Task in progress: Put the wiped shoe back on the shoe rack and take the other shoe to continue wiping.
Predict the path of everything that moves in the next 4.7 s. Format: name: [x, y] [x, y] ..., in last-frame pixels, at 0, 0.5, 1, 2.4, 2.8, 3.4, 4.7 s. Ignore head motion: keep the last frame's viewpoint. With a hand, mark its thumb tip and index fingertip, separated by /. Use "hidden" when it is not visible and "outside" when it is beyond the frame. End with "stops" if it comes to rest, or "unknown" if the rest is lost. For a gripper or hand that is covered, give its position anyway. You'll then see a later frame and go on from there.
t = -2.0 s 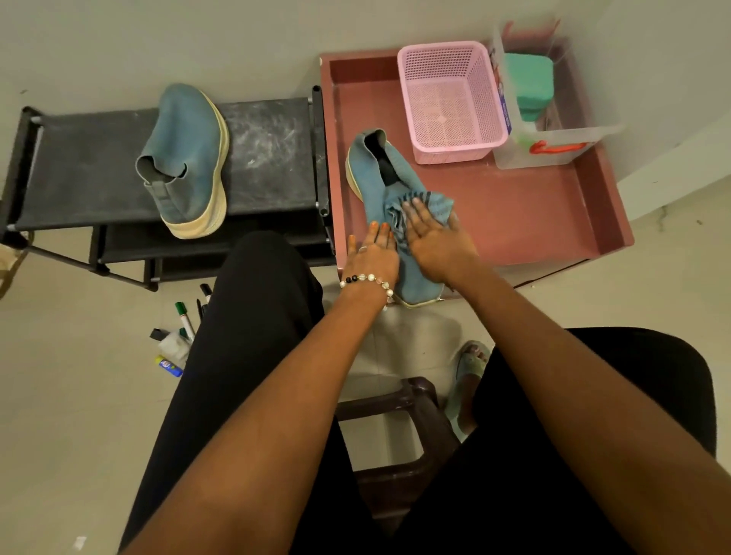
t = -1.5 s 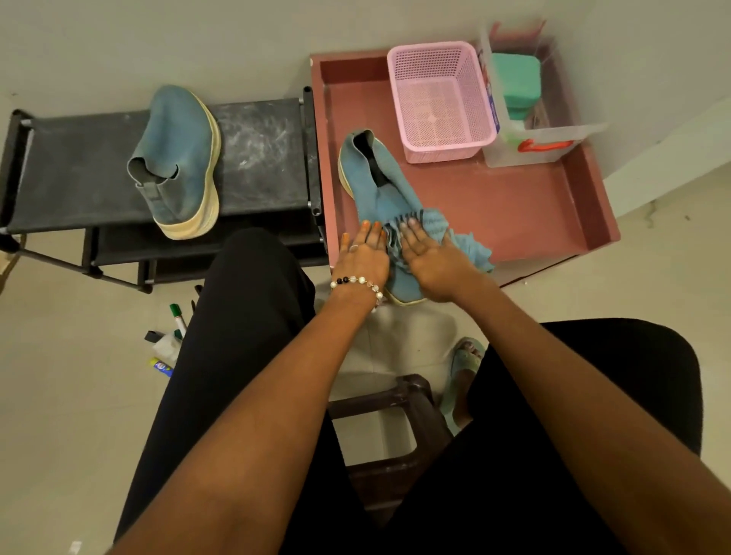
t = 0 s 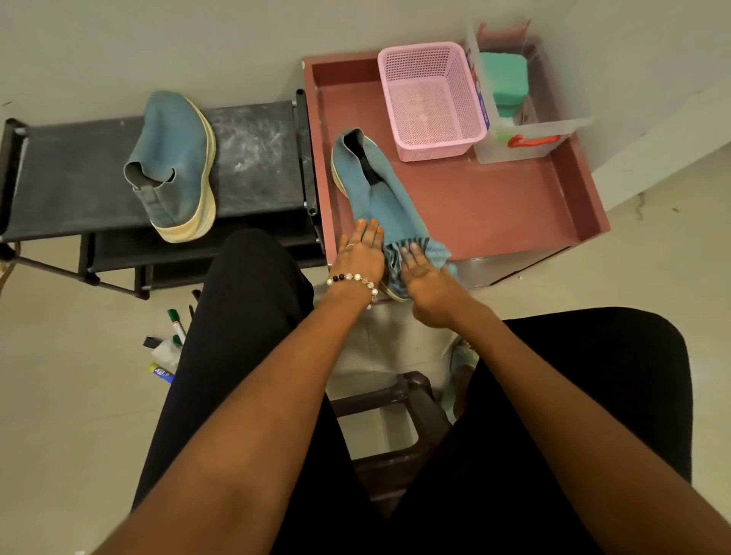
blue checked towel: [417, 261] [480, 236] [406, 224] [396, 190] [414, 247] [410, 249] [408, 220]
left hand: [369, 248]/[375, 220] [392, 249]/[387, 215] [385, 256]/[378, 223] [390, 264]/[379, 219] [378, 254]/[379, 216] [375, 256]/[379, 218] [383, 261]/[380, 221]
right hand: [416, 291]/[402, 251] [493, 248]/[478, 231] [398, 250]/[399, 213] [398, 214]/[381, 181] [420, 279]/[407, 241] [417, 273]/[403, 232] [403, 240]/[399, 200]

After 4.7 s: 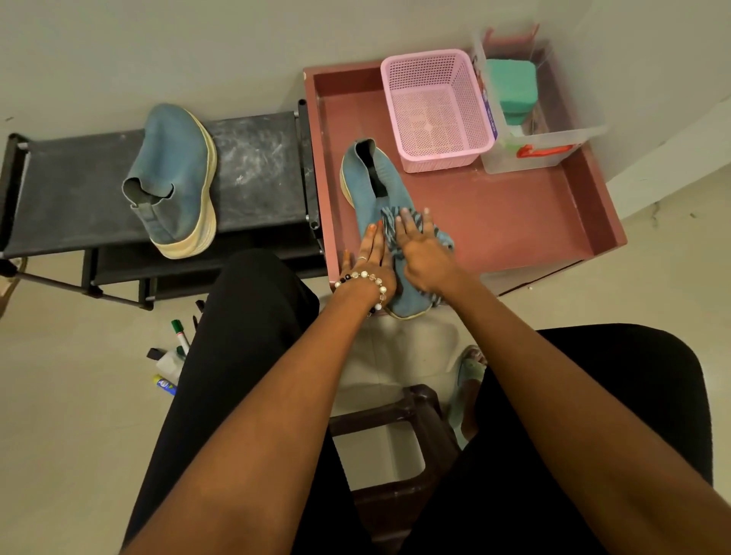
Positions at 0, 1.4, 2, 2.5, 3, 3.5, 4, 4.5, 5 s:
blue slip-on shoe: [386, 223] [394, 225] [397, 228] [393, 222] [390, 227] [400, 263] [409, 247] [432, 232] [427, 228]
blue checked towel: [412, 235] [488, 239] [511, 234] [410, 248] [493, 269] [494, 262] [516, 261] [504, 212] [461, 231]
left hand: [387, 277]/[384, 235] [453, 274]/[455, 264] [387, 255]/[394, 258] [396, 295]/[382, 239] [442, 305]/[391, 256] [412, 350]/[388, 287] [392, 329]/[419, 272] [397, 251]/[410, 221] [400, 274]/[403, 256]
right hand: [407, 255]/[403, 213] [525, 195]/[487, 194] [499, 234]/[525, 213] [427, 284]/[407, 253] [505, 276]/[490, 254] [508, 269]/[489, 242] [522, 269]/[506, 240] [503, 232]/[521, 210] [483, 248]/[470, 234]

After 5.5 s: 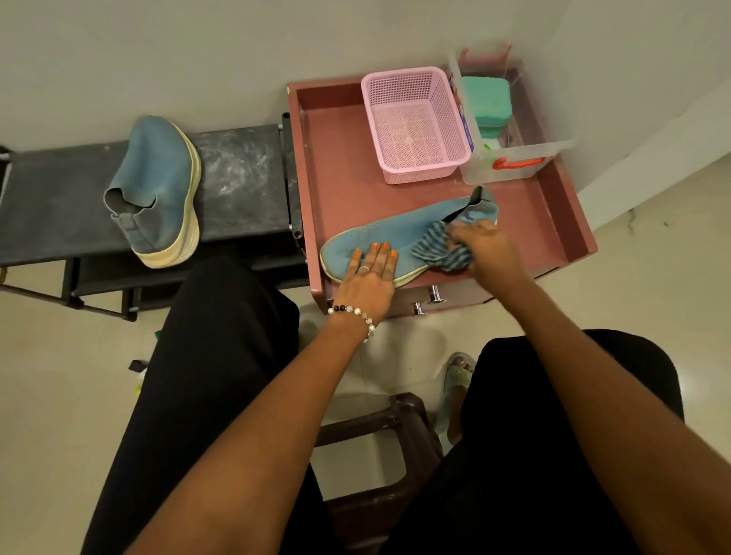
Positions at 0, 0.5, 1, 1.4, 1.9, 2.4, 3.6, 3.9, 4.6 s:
blue checked towel: [441, 245] [439, 243] [466, 250] [458, 221] [452, 226] [434, 238] [469, 222] [444, 236] [445, 234]
left hand: [378, 272]/[389, 243] [376, 273]/[390, 242] [377, 276]/[388, 243] [408, 278]/[408, 233] [417, 304]/[407, 235] [420, 308]/[409, 234] [409, 307]/[408, 235] [405, 306]/[408, 234] [401, 303]/[408, 234]
right hand: [465, 262]/[450, 243] [462, 257]/[446, 250] [483, 250]/[458, 234] [447, 255]/[452, 229] [465, 248]/[455, 234] [450, 258]/[434, 239] [478, 244]/[472, 234] [449, 249]/[440, 236] [448, 245]/[438, 235]

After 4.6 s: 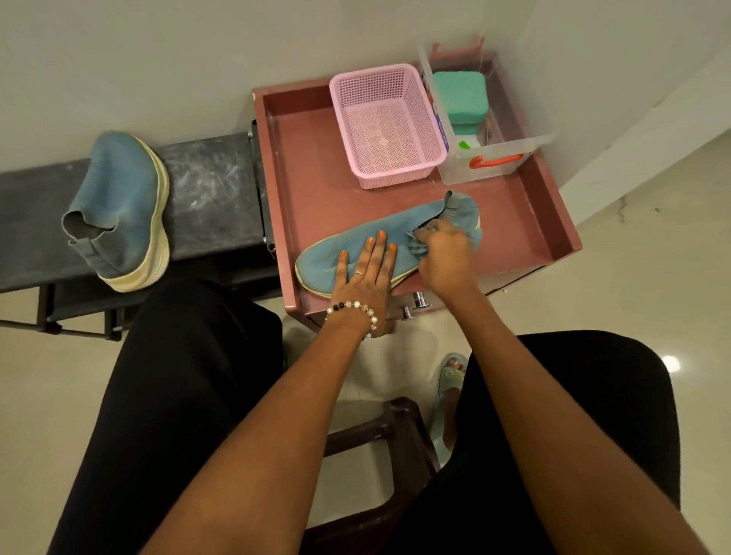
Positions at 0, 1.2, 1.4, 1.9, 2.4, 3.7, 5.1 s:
blue checked towel: [424, 239] [509, 221] [448, 200] [502, 194] [400, 247] [466, 241] [438, 208]
left hand: [383, 313]/[385, 242] [393, 320]/[386, 241] [394, 321]/[387, 242] [401, 322]/[388, 240] [396, 318]/[387, 249] [348, 301]/[344, 249] [362, 278]/[330, 215]
right hand: [427, 251]/[417, 241] [513, 204]/[509, 192] [452, 225]/[450, 193] [518, 202]/[498, 176] [423, 256]/[396, 240] [462, 235]/[464, 220] [444, 257]/[430, 221]

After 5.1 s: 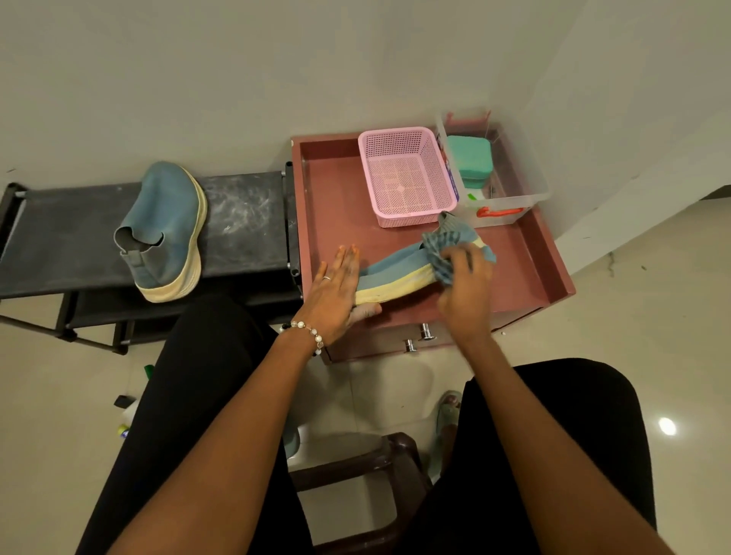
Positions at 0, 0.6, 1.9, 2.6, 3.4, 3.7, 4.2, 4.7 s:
blue slip-on shoe: [400, 269] [398, 267] [400, 266] [405, 265] [400, 278] [401, 283] [401, 285] [405, 291]
blue checked towel: [450, 248] [438, 264] [433, 264] [482, 251] [410, 324] [547, 278] [520, 275] [499, 265]
left hand: [380, 304]/[355, 247] [377, 303]/[354, 247] [377, 303]/[354, 248] [376, 303]/[357, 247] [358, 305]/[373, 280] [351, 299]/[371, 264] [378, 310]/[378, 278] [361, 270]/[358, 266]
right hand: [454, 291]/[442, 259] [448, 287]/[436, 272] [451, 295]/[435, 268] [487, 276]/[483, 245] [424, 316]/[410, 291] [551, 269]/[555, 253] [455, 248]/[451, 229] [453, 269]/[463, 284]

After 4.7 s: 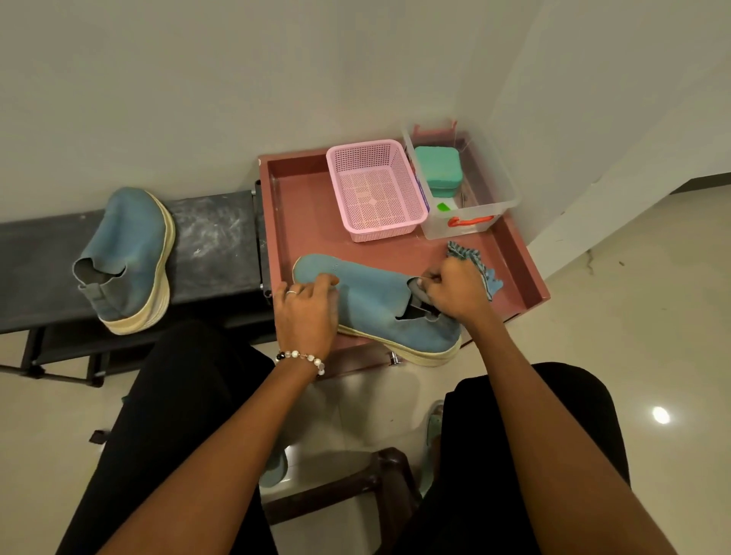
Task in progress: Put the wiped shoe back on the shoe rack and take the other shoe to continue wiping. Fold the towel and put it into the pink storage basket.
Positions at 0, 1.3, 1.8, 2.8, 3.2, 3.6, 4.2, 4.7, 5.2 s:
blue slip-on shoe: [379, 307] outside [36, 260] [51, 268] stops
blue checked towel: [477, 268] [477, 268] [471, 266] [458, 262] [449, 282] [396, 278] [374, 249] [379, 250] [360, 239]
left hand: [331, 289]/[328, 284] outside outside/[13, 293] [343, 269]/[354, 270] [374, 280]/[383, 284] [395, 240]/[395, 248] [343, 234]/[337, 205] [371, 214]/[369, 189] [285, 169]/[305, 179]
right hand: [425, 282]/[437, 297] [10, 246]/[11, 268] [46, 287]/[46, 278] [456, 280]/[465, 270] [461, 279]/[471, 268] [391, 289]/[410, 262] [366, 236]/[386, 204] [354, 217]/[377, 201] [379, 268]/[392, 252]

